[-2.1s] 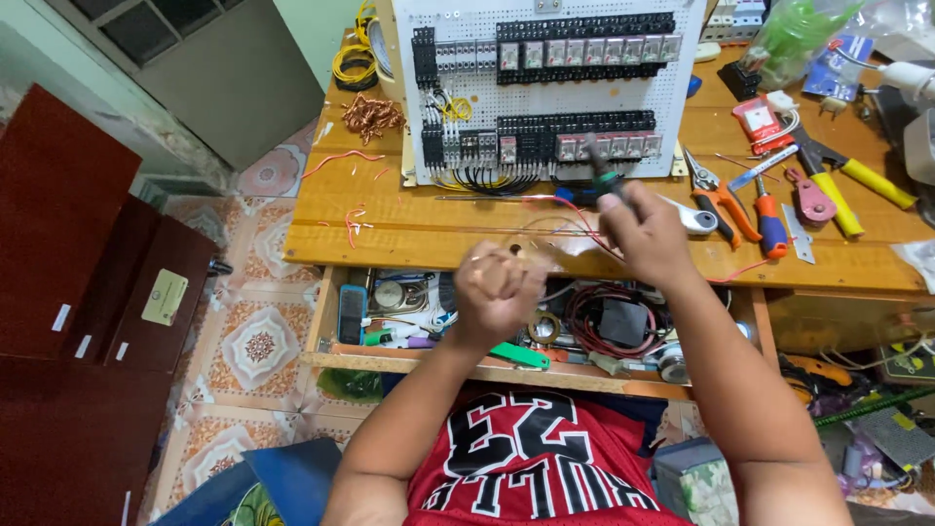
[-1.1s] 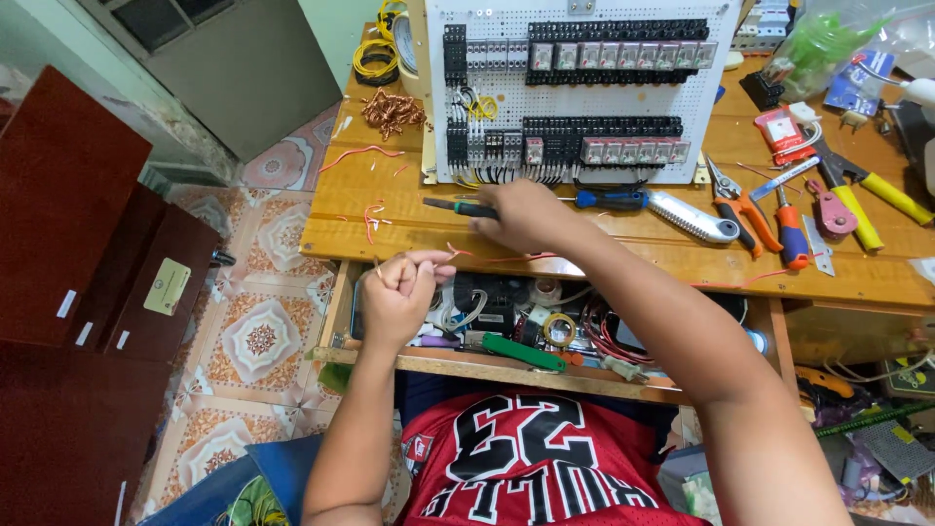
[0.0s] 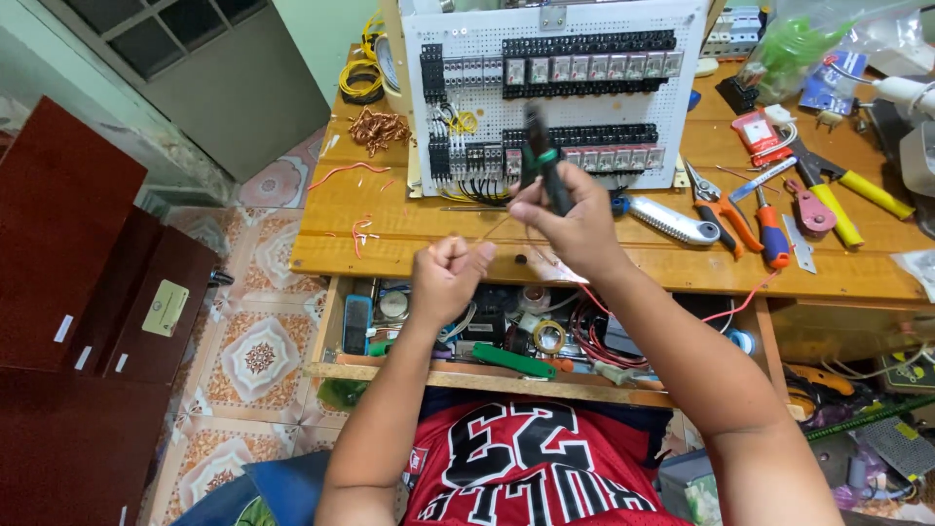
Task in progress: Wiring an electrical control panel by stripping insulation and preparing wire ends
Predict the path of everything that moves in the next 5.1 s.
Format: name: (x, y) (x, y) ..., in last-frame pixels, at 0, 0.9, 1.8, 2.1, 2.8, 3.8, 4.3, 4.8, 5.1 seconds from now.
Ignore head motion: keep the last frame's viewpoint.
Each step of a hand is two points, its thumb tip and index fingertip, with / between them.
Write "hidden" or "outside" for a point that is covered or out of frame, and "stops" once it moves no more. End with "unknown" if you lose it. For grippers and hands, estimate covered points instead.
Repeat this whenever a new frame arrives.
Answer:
green and black pliers: (546, 158) (569, 183) (559, 229) (562, 224) (551, 230) (650, 157) (481, 221) (427, 229) (440, 230)
long red wire: (570, 278) (581, 277) (527, 275) (530, 280) (525, 281) (608, 301) (491, 295) (423, 316) (433, 320)
left hand: (498, 247)/(468, 281) (519, 221)/(519, 238) (507, 213)/(504, 231) (499, 217)/(508, 243) (479, 209)/(505, 228) (604, 329)/(612, 353) (436, 280)/(433, 285) (373, 267)/(330, 263) (387, 261)/(345, 249)
right hand: (505, 210)/(525, 195) (543, 213)/(563, 213) (563, 248)/(581, 257) (562, 240)/(575, 254) (555, 246)/(564, 259) (656, 163)/(643, 180) (486, 240)/(503, 235) (430, 248)/(441, 226) (445, 250)/(452, 228)

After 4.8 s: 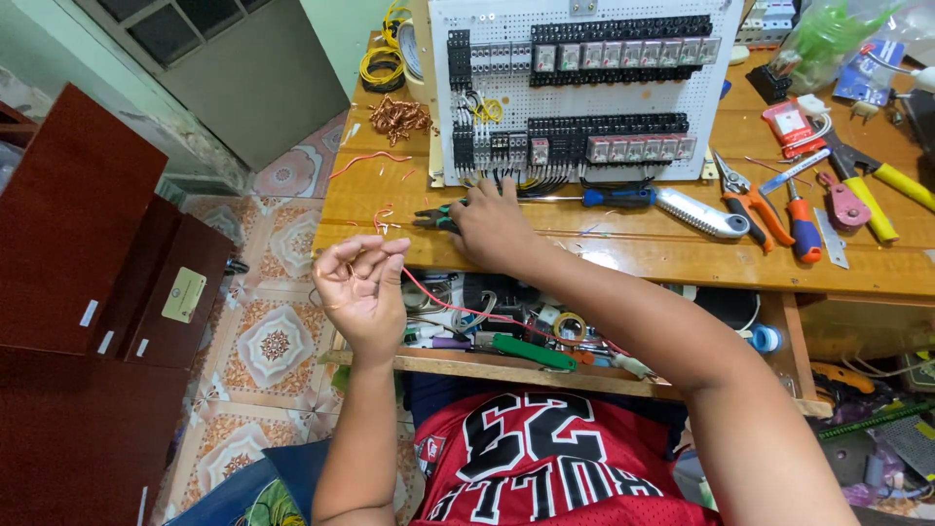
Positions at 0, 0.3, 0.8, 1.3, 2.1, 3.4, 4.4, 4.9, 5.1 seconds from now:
green and black pliers: (447, 218) (460, 219) (586, 206) (690, 248) (716, 254) stops
long red wire: (446, 304) (456, 308) (491, 306) (471, 303) (429, 345) (405, 311) (401, 316) stops
left hand: (397, 255)/(355, 250) (411, 249)/(370, 236) (443, 231)/(404, 210) (430, 231)/(400, 208) (376, 287)/(342, 274) (323, 272)/(291, 265) (317, 274)/(285, 270) (307, 275)/(273, 271) (297, 278)/(262, 274)
right hand: (449, 237)/(460, 215) (464, 239)/(472, 217) (586, 229)/(604, 223) (686, 266)/(720, 268) (576, 255)/(601, 210) (376, 251)/(384, 210) (479, 310)/(478, 242) (410, 300)/(406, 234) (416, 311)/(402, 242)

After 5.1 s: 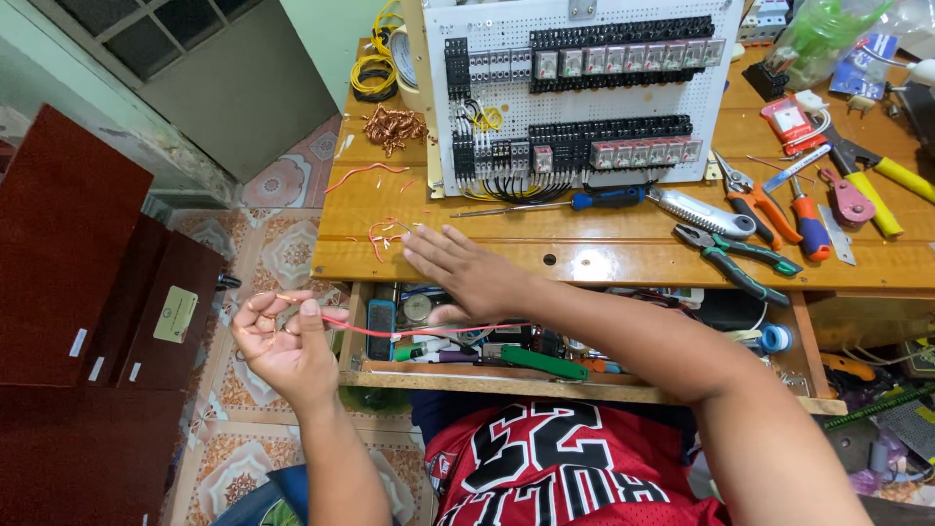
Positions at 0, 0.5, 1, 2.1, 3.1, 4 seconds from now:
long red wire: (409, 332) (391, 374) (384, 374) (407, 378) (531, 330) (704, 188)
orange and white insulation scraps: (384, 237) (380, 236) (368, 234) (380, 218) stops
left hand: (305, 302)/(268, 300) (293, 306)/(257, 305) (301, 305)/(265, 303) (319, 299)/(285, 296) (578, 217)/(560, 205) (384, 237)/(419, 240)
right hand: (428, 328)/(408, 256) (414, 310)/(385, 257) (388, 280)/(366, 225) (388, 321)/(368, 263) (574, 244)/(560, 240) (748, 177)/(735, 180)

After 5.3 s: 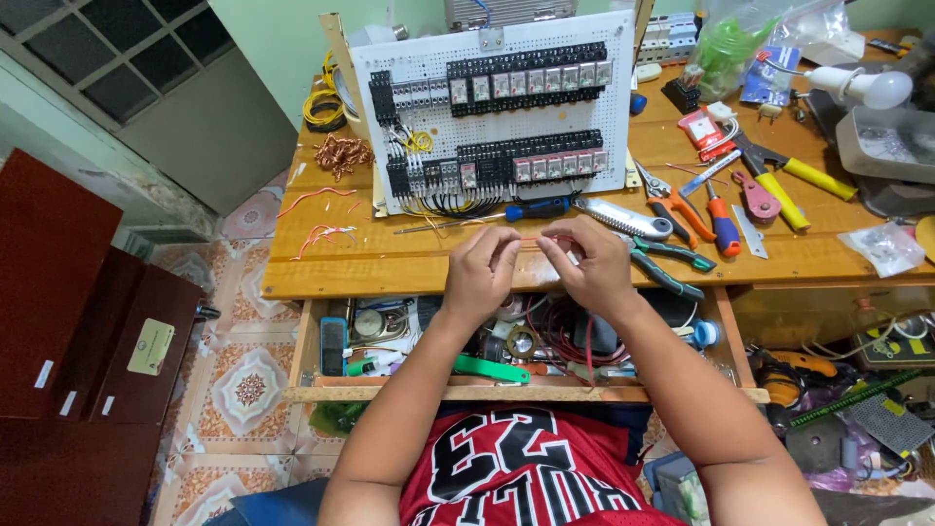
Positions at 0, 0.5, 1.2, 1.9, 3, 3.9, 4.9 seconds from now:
green and black pliers: (653, 257) (653, 257) (653, 257) (653, 257) (635, 253) (563, 191) (511, 229)
long red wire: (562, 248) (538, 240) (521, 254) (514, 240) (520, 240) (520, 224) (519, 217)
left hand: (519, 241)/(520, 238) (511, 258)/(518, 255) (511, 256)/(509, 272) (438, 210)/(450, 229) (444, 216)/(450, 232) (452, 213)/(466, 217) (460, 218)/(469, 223)
right hand: (540, 240)/(542, 227) (549, 229)/(549, 226) (527, 242)/(523, 247) (608, 226)/(621, 212) (630, 275)/(643, 250) (550, 220)/(555, 218) (515, 249)/(520, 237)

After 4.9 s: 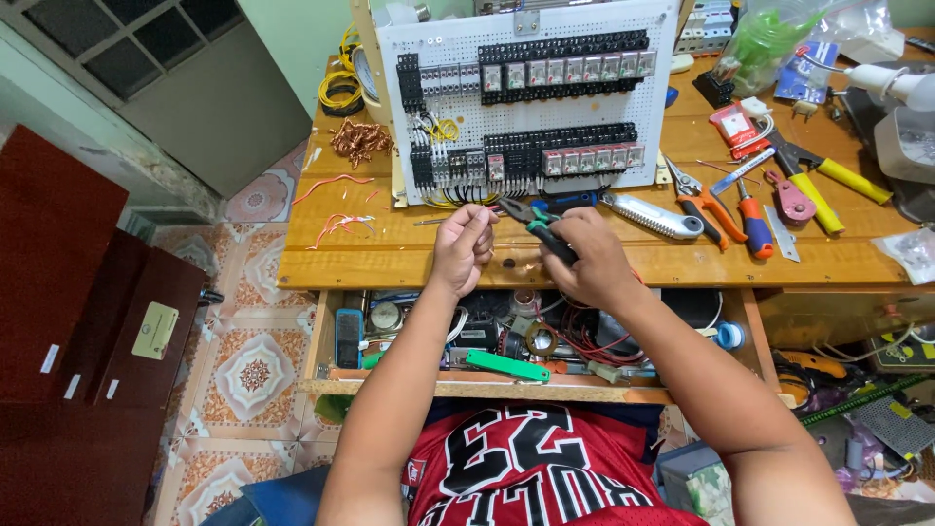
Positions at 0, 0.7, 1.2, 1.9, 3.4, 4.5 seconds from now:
green and black pliers: (541, 226) (533, 225) (539, 236) (523, 237) (546, 226) (539, 230)
long red wire: (548, 213) (548, 209) (565, 235) (603, 263) (558, 209) (558, 216)
left hand: (486, 213)/(495, 219) (494, 221)/(504, 215) (523, 230)/(513, 225) (518, 218)/(496, 225) (503, 221)/(511, 219) (491, 214)/(492, 217)
right hand: (543, 246)/(550, 234) (538, 247)/(544, 235) (542, 258)/(557, 256) (518, 261)/(534, 267) (545, 245)/(563, 238) (538, 250)/(557, 244)

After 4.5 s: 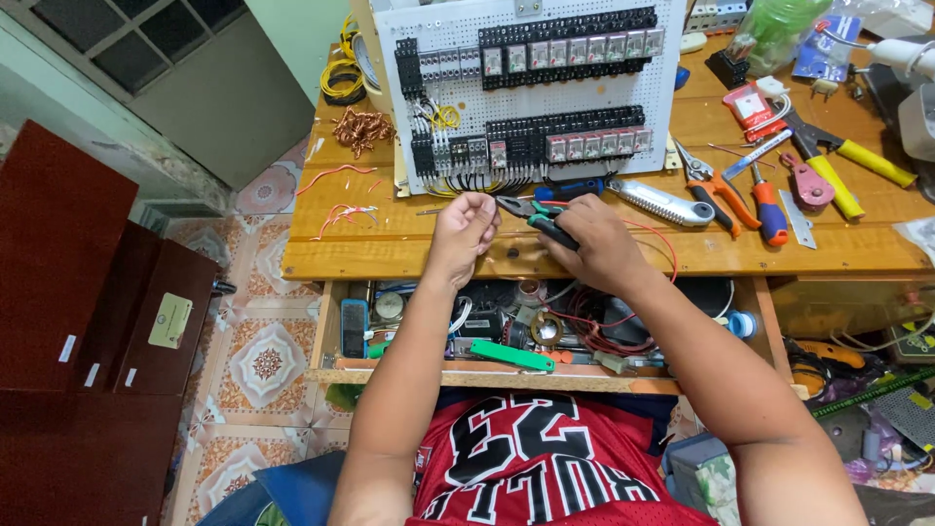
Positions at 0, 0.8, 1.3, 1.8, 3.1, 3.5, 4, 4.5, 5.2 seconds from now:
green and black pliers: (542, 218) (545, 215) (531, 222) (570, 186) (431, 176) (587, 206) (584, 211) (571, 221) (574, 219)
long red wire: (562, 203) (564, 198) (620, 237) (553, 202) (606, 223) (556, 212) (564, 247) (560, 249) (553, 236)
left hand: (494, 202)/(495, 205) (505, 210)/(514, 213) (529, 220)/(486, 231) (539, 218)/(516, 237) (506, 216)/(501, 229) (516, 220)/(517, 213) (519, 246)/(520, 248) (523, 250)/(527, 248) (538, 241)/(542, 234)
right hand: (542, 239)/(561, 232) (544, 239)/(564, 233) (535, 246)/(553, 252) (565, 206)/(575, 226) (441, 200)/(458, 201) (591, 226)/(623, 223) (591, 229)/(614, 226) (581, 241)/(596, 229) (567, 238)/(567, 234)

